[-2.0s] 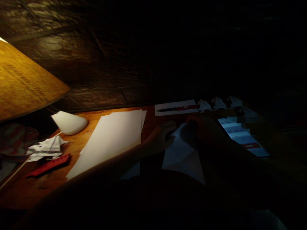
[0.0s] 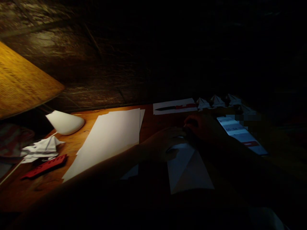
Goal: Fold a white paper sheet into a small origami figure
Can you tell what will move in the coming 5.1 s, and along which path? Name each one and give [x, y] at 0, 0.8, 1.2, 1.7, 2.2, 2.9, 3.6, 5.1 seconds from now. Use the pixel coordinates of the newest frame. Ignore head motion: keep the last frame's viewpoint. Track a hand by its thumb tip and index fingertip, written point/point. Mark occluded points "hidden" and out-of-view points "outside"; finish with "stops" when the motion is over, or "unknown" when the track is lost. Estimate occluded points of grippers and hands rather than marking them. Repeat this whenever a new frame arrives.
left hand: [176, 151]/[191, 145] [175, 150]/[195, 149] [175, 150]/[195, 149] [175, 150]/[196, 150] [176, 149]/[197, 150] [175, 150]/[196, 150] [174, 150]/[192, 148] [174, 150]/[192, 149]

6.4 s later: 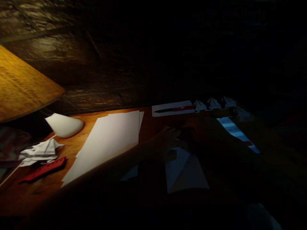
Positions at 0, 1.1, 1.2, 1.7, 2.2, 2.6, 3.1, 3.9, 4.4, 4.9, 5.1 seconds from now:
left hand: [176, 154]/[185, 149] [174, 154]/[189, 150] [174, 153]/[189, 150] [173, 153]/[189, 150] [178, 164]/[189, 149] [176, 167]/[190, 148] [176, 163]/[186, 144] [178, 144]/[183, 146] [175, 151]/[183, 146] [172, 154]/[182, 146] [172, 158]/[182, 146]

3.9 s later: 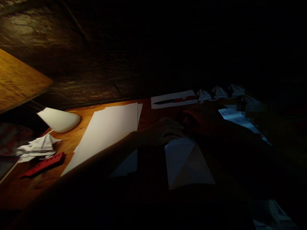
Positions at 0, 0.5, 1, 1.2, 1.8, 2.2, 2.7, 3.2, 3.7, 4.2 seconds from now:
left hand: [179, 138]/[185, 139] [176, 145]/[184, 140] [173, 147]/[184, 139] [173, 152]/[184, 139] [172, 155]/[181, 134] [172, 154]/[177, 136] [172, 154]/[177, 135] [174, 135]/[182, 128] [173, 140]/[179, 132] [174, 140]/[179, 130]
right hand: [187, 129]/[183, 113] [186, 130]/[183, 113] [185, 130]/[183, 113] [185, 131]/[183, 113] [186, 129]/[183, 114] [186, 125]/[183, 114] [185, 117]/[184, 112] [189, 116]/[185, 113] [188, 117]/[184, 113] [188, 122]/[182, 113]

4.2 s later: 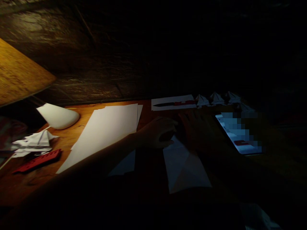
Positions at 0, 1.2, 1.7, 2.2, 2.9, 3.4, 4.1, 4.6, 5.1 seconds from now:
left hand: [172, 142]/[177, 133] [169, 145]/[169, 145] [168, 153]/[162, 152] [169, 151]/[164, 151] [173, 143]/[176, 134] [173, 143]/[178, 135] [172, 142]/[180, 134] [172, 141]/[177, 135] [172, 139]/[173, 132]

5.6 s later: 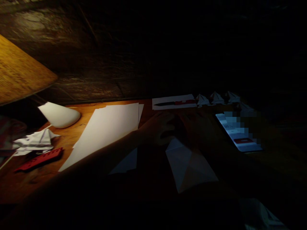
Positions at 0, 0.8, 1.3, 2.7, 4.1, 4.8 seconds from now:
left hand: [173, 138]/[172, 133] [173, 145]/[167, 146] [170, 151]/[161, 152] [172, 145]/[164, 150] [171, 152]/[160, 153] [177, 145]/[170, 137]
right hand: [185, 122]/[177, 114] [178, 126]/[177, 114] [175, 133]/[172, 114] [181, 125]/[178, 111] [184, 116]/[182, 111] [186, 113]/[182, 111]

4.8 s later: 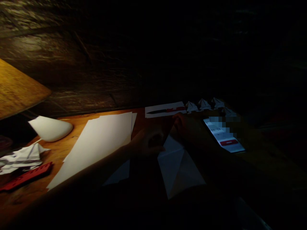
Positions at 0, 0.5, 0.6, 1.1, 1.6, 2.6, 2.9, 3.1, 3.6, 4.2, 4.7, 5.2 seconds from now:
creased white paper sheet: [179, 165] [171, 147] [171, 144] [166, 144] [169, 145] [168, 143] [168, 146] [171, 147] [171, 148] [173, 155] [168, 143] [166, 142]
left hand: [168, 152]/[162, 144] [162, 142]/[165, 131] [160, 140]/[164, 129] [163, 140]/[161, 120] [159, 131]/[160, 124] [158, 127]/[156, 126] [151, 126]/[153, 123] [149, 128]/[154, 128] [158, 132]/[155, 124] [161, 131]/[158, 130] [149, 116]/[144, 127] [143, 113]/[145, 123]
right hand: [177, 120]/[173, 118] [178, 121]/[173, 118] [179, 123]/[171, 116] [172, 130]/[167, 123] [171, 129]/[167, 124] [170, 129]/[167, 127] [172, 132]/[161, 127] [175, 133]/[160, 129] [166, 132]/[159, 129] [167, 133]/[166, 135] [171, 126]/[170, 131] [170, 124]/[171, 130]

